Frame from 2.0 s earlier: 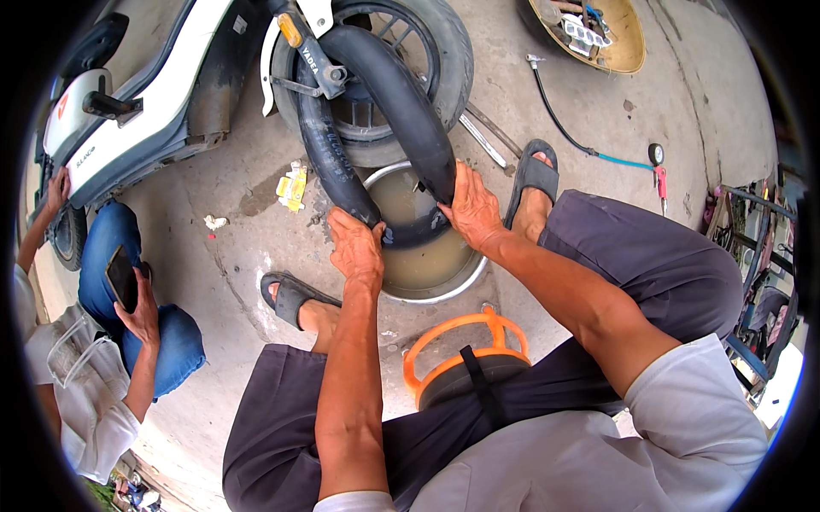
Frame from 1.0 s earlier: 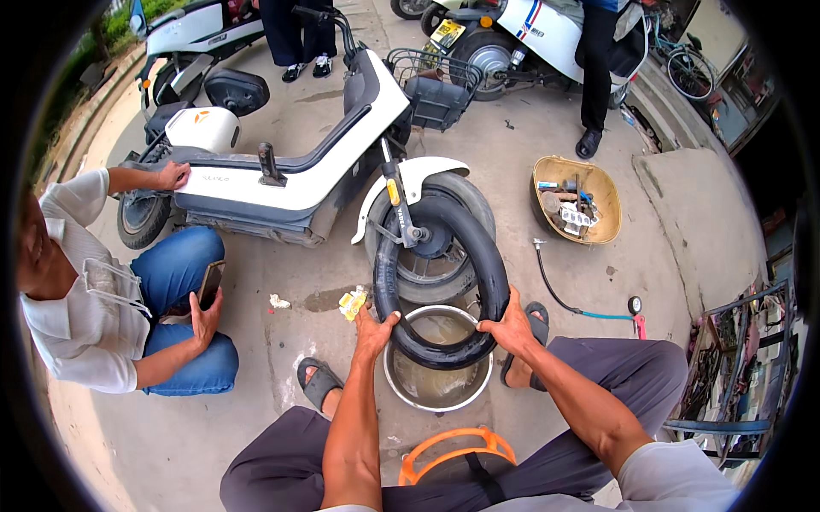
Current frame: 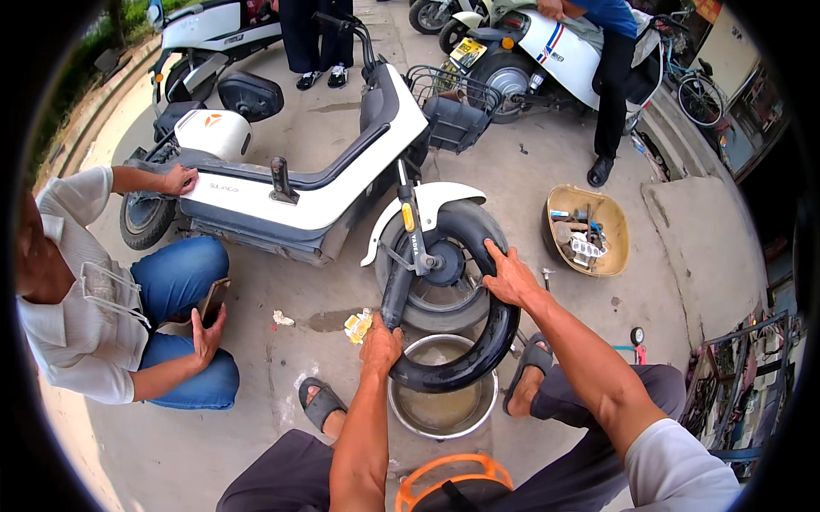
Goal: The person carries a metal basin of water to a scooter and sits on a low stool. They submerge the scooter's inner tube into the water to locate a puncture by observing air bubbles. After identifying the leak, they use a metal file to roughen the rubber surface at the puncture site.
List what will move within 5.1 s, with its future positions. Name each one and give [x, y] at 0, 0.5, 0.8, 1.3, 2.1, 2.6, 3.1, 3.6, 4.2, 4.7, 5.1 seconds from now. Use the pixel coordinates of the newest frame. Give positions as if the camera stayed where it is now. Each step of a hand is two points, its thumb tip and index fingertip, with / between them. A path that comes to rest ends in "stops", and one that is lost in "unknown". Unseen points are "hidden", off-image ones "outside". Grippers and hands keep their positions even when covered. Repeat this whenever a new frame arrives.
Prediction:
black rubber inner tube: [451, 301] [431, 320] [449, 317] [437, 319] [435, 324] [432, 318] [428, 315] stops
left hand: [398, 330]/[377, 314] [388, 332]/[361, 314] [402, 312]/[376, 296] [389, 354]/[366, 344] [410, 368]/[388, 360] [411, 383]/[386, 359] [409, 381]/[378, 351] stops
right hand: [489, 281]/[492, 239] [471, 319]/[472, 278] [484, 295]/[481, 260] [468, 290]/[481, 249] [469, 370]/[486, 332] [466, 374]/[480, 335] [465, 371]/[480, 337] stops

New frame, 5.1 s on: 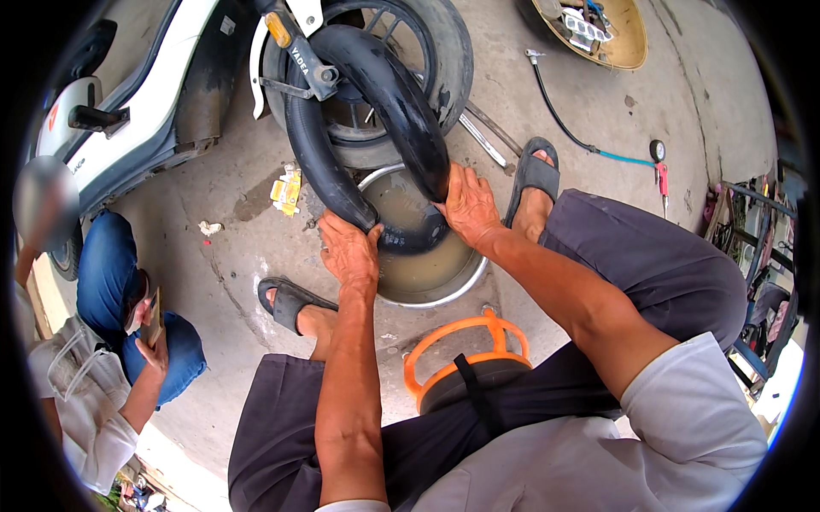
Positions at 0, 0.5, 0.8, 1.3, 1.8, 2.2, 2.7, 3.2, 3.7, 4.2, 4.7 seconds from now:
black rubber inner tube: [368, 140] [367, 139] [368, 139] [370, 140] [376, 140] [380, 140] [393, 125] [390, 138] [400, 112] [393, 143] [382, 128]
left hand: [378, 231]/[329, 208] [379, 230]/[329, 207] [376, 228]/[332, 207] [378, 231]/[332, 207] [383, 231]/[331, 201] [386, 230]/[330, 197] [344, 180]/[296, 172] [330, 134]/[291, 124] [335, 166]/[306, 165] [327, 132]/[286, 118] [323, 171]/[286, 158]
right hand: [439, 206]/[451, 162] [439, 206]/[450, 163] [440, 205]/[450, 163] [437, 206]/[452, 161] [441, 206]/[457, 158] [450, 204]/[467, 155] [471, 175]/[504, 108] [461, 146]/[468, 84] [443, 44]/outside [435, 111]/[427, 69] [409, 59]/[398, 12]

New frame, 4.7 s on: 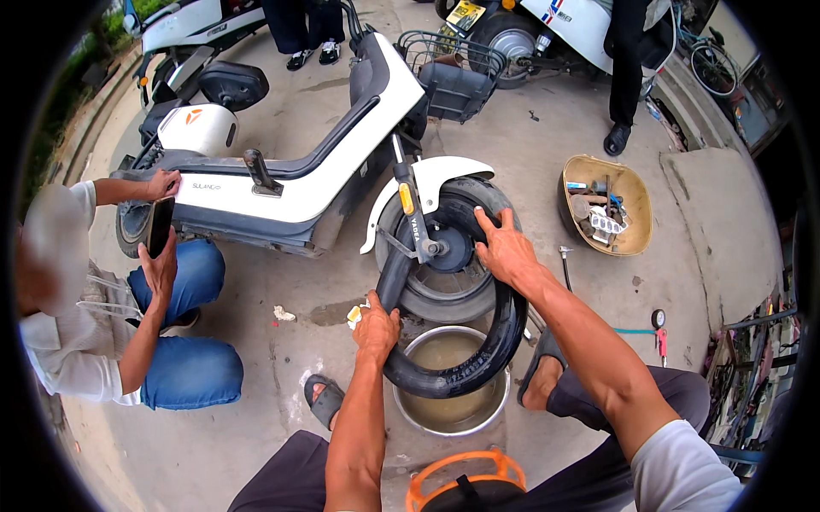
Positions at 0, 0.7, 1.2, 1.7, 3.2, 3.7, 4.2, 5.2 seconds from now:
black rubber inner tube: [451, 294] [445, 302] [439, 310] [441, 318] [432, 303] stops
left hand: [395, 313]/[370, 293] [394, 333]/[368, 318] [396, 351]/[366, 340] [408, 353]/[374, 340] [421, 376]/[393, 355] stops
right hand: [482, 249]/[481, 213] [485, 276]/[479, 230] [473, 266]/[469, 222] [475, 346]/[498, 323] [474, 365]/[485, 329] stops

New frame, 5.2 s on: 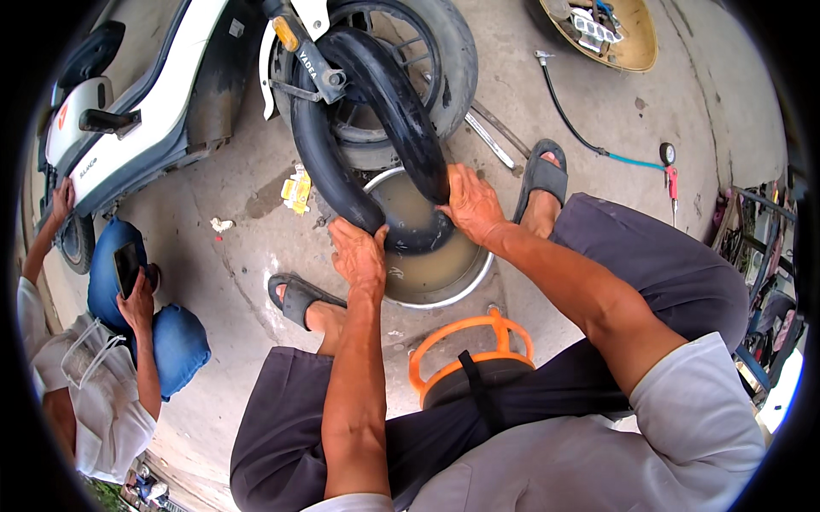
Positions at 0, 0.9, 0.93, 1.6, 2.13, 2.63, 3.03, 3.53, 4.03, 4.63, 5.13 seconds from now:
black rubber inner tube: [372, 141] [372, 140] [372, 140] [372, 140] [374, 141] [380, 143] [394, 136] [396, 136] [403, 125] [393, 153] [388, 145]
left hand: [385, 229]/[348, 222] [385, 230]/[347, 222] [385, 230]/[348, 222] [386, 227]/[349, 221] [383, 227]/[345, 217] [387, 228]/[347, 211] [387, 224]/[340, 208] [344, 139]/[296, 130] [338, 147]/[305, 141] [332, 140]/[289, 126] [332, 180]/[295, 170]

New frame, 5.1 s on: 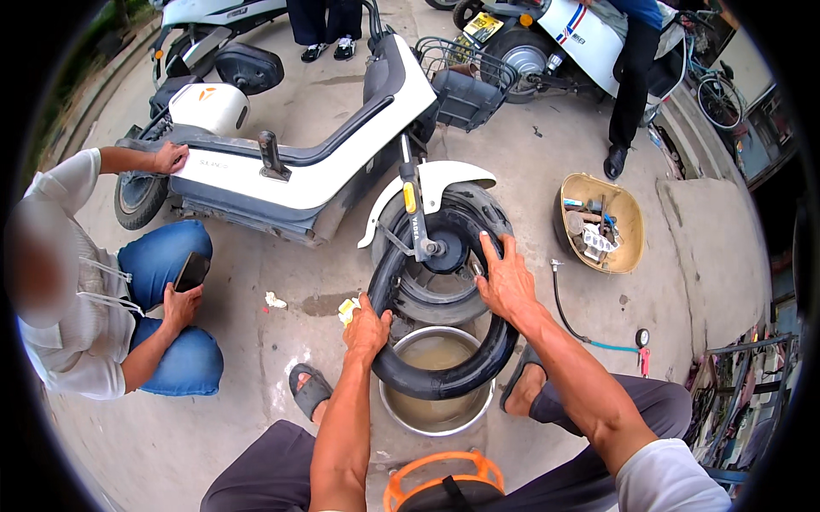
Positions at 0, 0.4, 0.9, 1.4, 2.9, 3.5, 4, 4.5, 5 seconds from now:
black rubber inner tube: [443, 305] [441, 311] [444, 323] [443, 316] [431, 303] stops
left hand: [388, 315]/[362, 295] [387, 333]/[362, 321] [403, 348]/[368, 326] [410, 348]/[391, 345] [412, 374]/[386, 352] [411, 371]/[382, 348] stops
right hand: [483, 280]/[485, 235] [480, 263]/[470, 223] [480, 345]/[506, 316] [477, 365]/[491, 317] [469, 367]/[480, 332] stops

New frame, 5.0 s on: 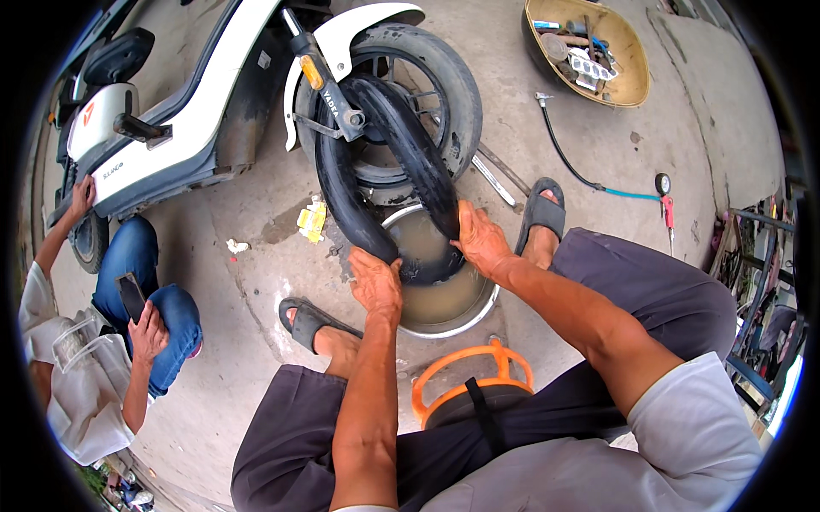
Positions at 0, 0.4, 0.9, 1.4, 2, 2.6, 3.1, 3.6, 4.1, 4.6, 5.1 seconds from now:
black rubber inner tube: [389, 178] [389, 179] [389, 180] [390, 179] [390, 178] [390, 177] [393, 178] [400, 180] [405, 176] [405, 163] [413, 170]
left hand: [399, 262]/[354, 247] [397, 262]/[356, 246] [398, 261]/[354, 246] [398, 260]/[354, 245] [398, 260]/[356, 244] [399, 259]/[356, 244] [398, 261]/[359, 242] [404, 259]/[365, 237] [398, 246]/[360, 228] [358, 216]/[345, 214] [359, 178]/[320, 167]
right hand: [455, 242]/[460, 202] [456, 244]/[460, 202] [456, 242]/[461, 200] [456, 243]/[461, 201] [456, 242]/[460, 202] [456, 242]/[462, 201] [457, 241]/[461, 199] [459, 246]/[469, 205] [465, 236]/[488, 191] [468, 204]/[504, 138] [475, 195]/[494, 128]

